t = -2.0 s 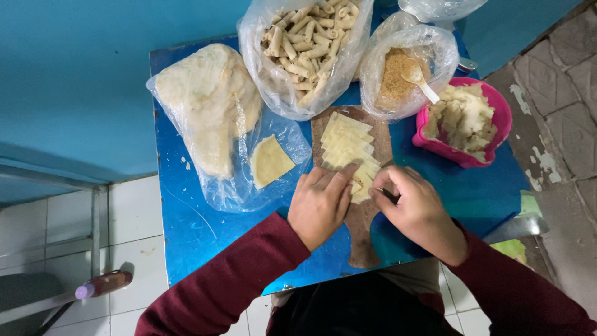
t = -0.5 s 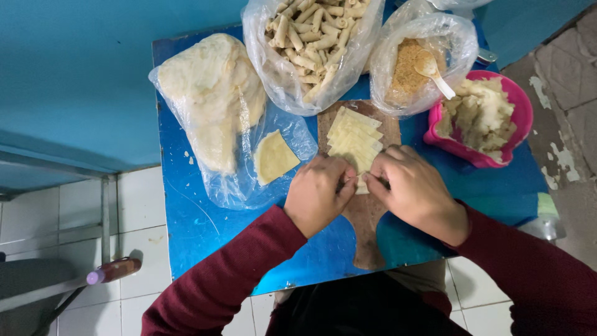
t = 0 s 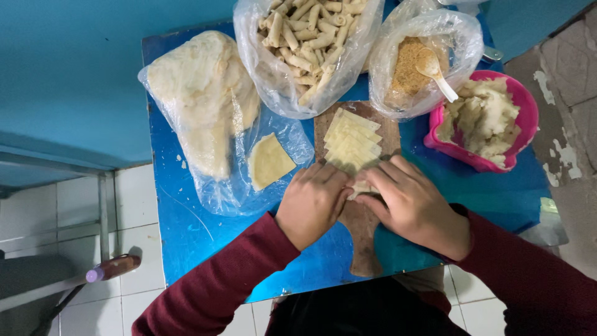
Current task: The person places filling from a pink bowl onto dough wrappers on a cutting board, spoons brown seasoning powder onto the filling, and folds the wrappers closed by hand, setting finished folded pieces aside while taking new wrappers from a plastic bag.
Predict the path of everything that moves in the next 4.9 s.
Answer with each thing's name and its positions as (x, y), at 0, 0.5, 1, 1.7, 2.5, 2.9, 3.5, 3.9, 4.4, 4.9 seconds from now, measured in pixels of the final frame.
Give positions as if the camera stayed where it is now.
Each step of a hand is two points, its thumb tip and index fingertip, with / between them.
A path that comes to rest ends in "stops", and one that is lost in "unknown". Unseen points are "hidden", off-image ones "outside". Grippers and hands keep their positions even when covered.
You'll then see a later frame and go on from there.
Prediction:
thin pale yellow dough wrapper: (359, 187) (350, 187) (355, 189) (356, 184) (354, 171) (347, 163) (346, 142) (355, 131) hidden hidden
left hand: (348, 192)/(346, 184) (350, 198)/(344, 186) (349, 191)/(345, 183) (346, 189)/(348, 177) (347, 175)/(343, 170) (344, 175)/(341, 158) (344, 172)/(333, 148) (350, 140)/(352, 125) (318, 84)/(312, 46) (339, 181)/(333, 168)
right hand: (359, 199)/(358, 178) (367, 193)/(360, 182) (362, 191)/(362, 183) (365, 184)/(363, 176) (361, 175)/(360, 166) (367, 173)/(355, 161) (379, 139)/(362, 113) (409, 106)/(403, 86) (432, 86)/(433, 73) (428, 61)/(425, 56)

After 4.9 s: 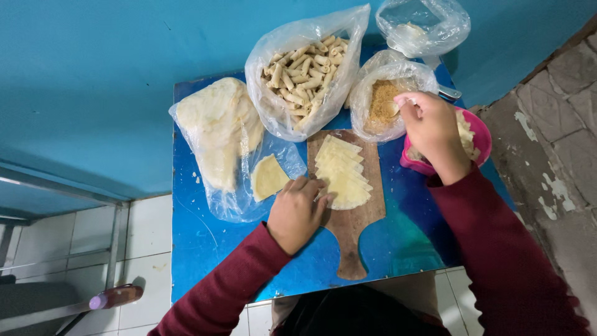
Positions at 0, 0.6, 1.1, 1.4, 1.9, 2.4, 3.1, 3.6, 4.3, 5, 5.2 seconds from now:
white plastic spoon: (400, 106) (411, 101) (407, 108) (410, 106) (392, 135) (355, 183) (401, 114) (395, 119) stops
left hand: (329, 197)/(324, 186) (332, 199)/(323, 188) (331, 199)/(324, 194) (331, 201)/(322, 193) (330, 195)/(318, 190) (327, 200)/(319, 198) (337, 198)/(332, 184) (335, 199)/(336, 179) (339, 200)/(341, 184) (348, 212)/(340, 196) (341, 197)/(339, 192)
right hand: (399, 98)/(397, 95) (423, 80)/(414, 81) (419, 95)/(411, 94) (428, 90)/(418, 88) (422, 119)/(409, 122) (377, 193)/(365, 188) (407, 127)/(400, 104) (364, 202)/(372, 193) (365, 193)/(360, 181) (357, 198)/(356, 192) (356, 194)/(357, 188)

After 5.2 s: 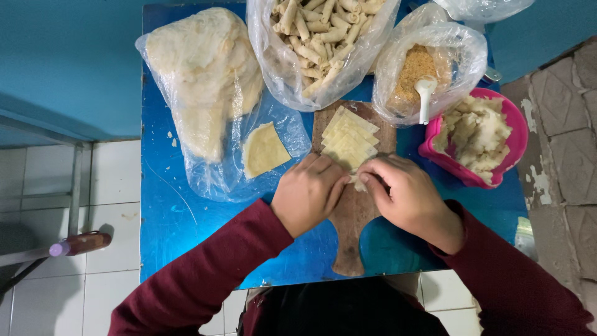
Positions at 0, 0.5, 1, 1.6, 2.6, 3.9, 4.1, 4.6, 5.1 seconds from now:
white plastic spoon: (424, 98) (424, 98) (424, 98) (424, 98) (424, 98) (425, 94) (425, 93) (436, 81) (451, 72)
thin pale yellow dough wrapper: (355, 180) (349, 179) (347, 179) (348, 176) (348, 161) hidden hidden hidden hidden
left hand: (345, 181)/(343, 175) (344, 174)/(342, 169) (340, 177)/(340, 172) (341, 179)/(342, 169) (337, 169)/(338, 160) stops
right hand: (363, 179)/(364, 173) (359, 178)/(356, 172) (357, 180)/(356, 174) (358, 181)/(356, 171) (365, 168)/(352, 157) (398, 85)/(402, 80) (410, 104)/(431, 94) (443, 74)/(439, 70) (456, 57)/(454, 61)

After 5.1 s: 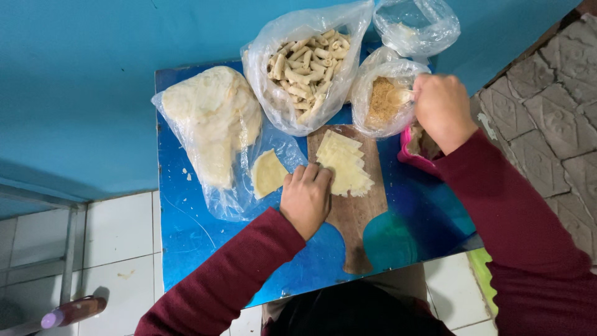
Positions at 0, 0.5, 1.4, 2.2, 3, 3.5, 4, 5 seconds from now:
white plastic spoon: (409, 94) (405, 92) (367, 167) (357, 173) (409, 105) stops
left hand: (328, 182)/(331, 175) (328, 182)/(330, 176) (326, 184)/(317, 181) (323, 187)/(316, 184) (332, 182)/(326, 179) (336, 185)/(340, 174) (332, 184)/(332, 178) (327, 195)/(332, 183)
right hand: (409, 83)/(409, 86) (407, 78)/(407, 82) (374, 165)/(377, 163) (379, 187)/(368, 172) (385, 137)/(388, 135) (361, 186)/(364, 179) (355, 181)/(351, 171) (349, 185)/(348, 180)

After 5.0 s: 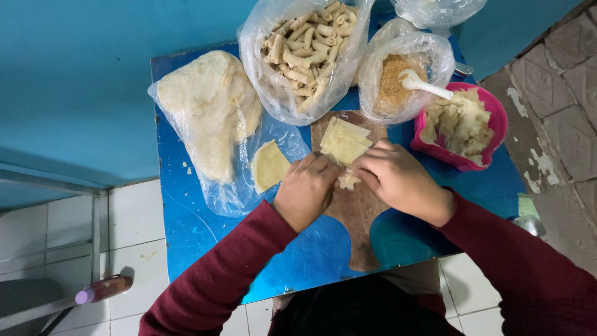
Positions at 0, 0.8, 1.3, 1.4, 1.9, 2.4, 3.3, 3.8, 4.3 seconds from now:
thin pale yellow dough wrapper: (348, 176) (345, 173) (350, 169) (348, 169) (348, 169) (342, 167) (344, 165) (348, 171) (350, 170)
left hand: (333, 186)/(339, 174) (335, 171)/(335, 169) (340, 168)/(336, 167) (339, 167)/(336, 167) (338, 167)/(334, 167) (334, 167)/(333, 164) (342, 170)/(335, 167) stops
right hand: (357, 176)/(356, 170) (351, 183)/(354, 173) (357, 170)/(355, 165) (352, 173)/(354, 167) (348, 180)/(353, 167) (345, 172)/(354, 170) (350, 171)/(354, 170) stops

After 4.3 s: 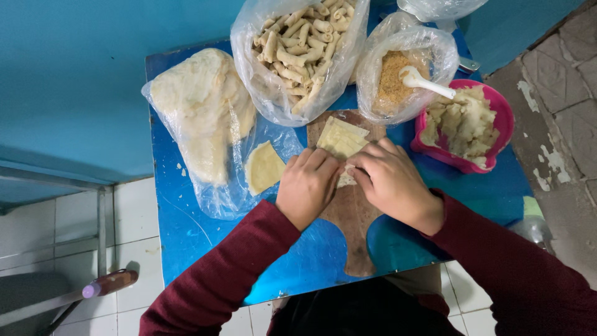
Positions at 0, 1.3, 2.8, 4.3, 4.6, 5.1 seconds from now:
thin pale yellow dough wrapper: (347, 172) (344, 166) (343, 164) (342, 160) (340, 151) (333, 146)
left hand: (340, 170)/(337, 167) (336, 169)/(334, 164) (332, 167)/(334, 164) (334, 166)/(335, 156) (332, 161)/(333, 153) (334, 162)/(324, 144)
right hand: (353, 173)/(352, 164) (352, 169)/(353, 163) (354, 169)/(348, 164) (347, 165)/(349, 157) (358, 159)/(346, 151) (353, 153)/(343, 149)

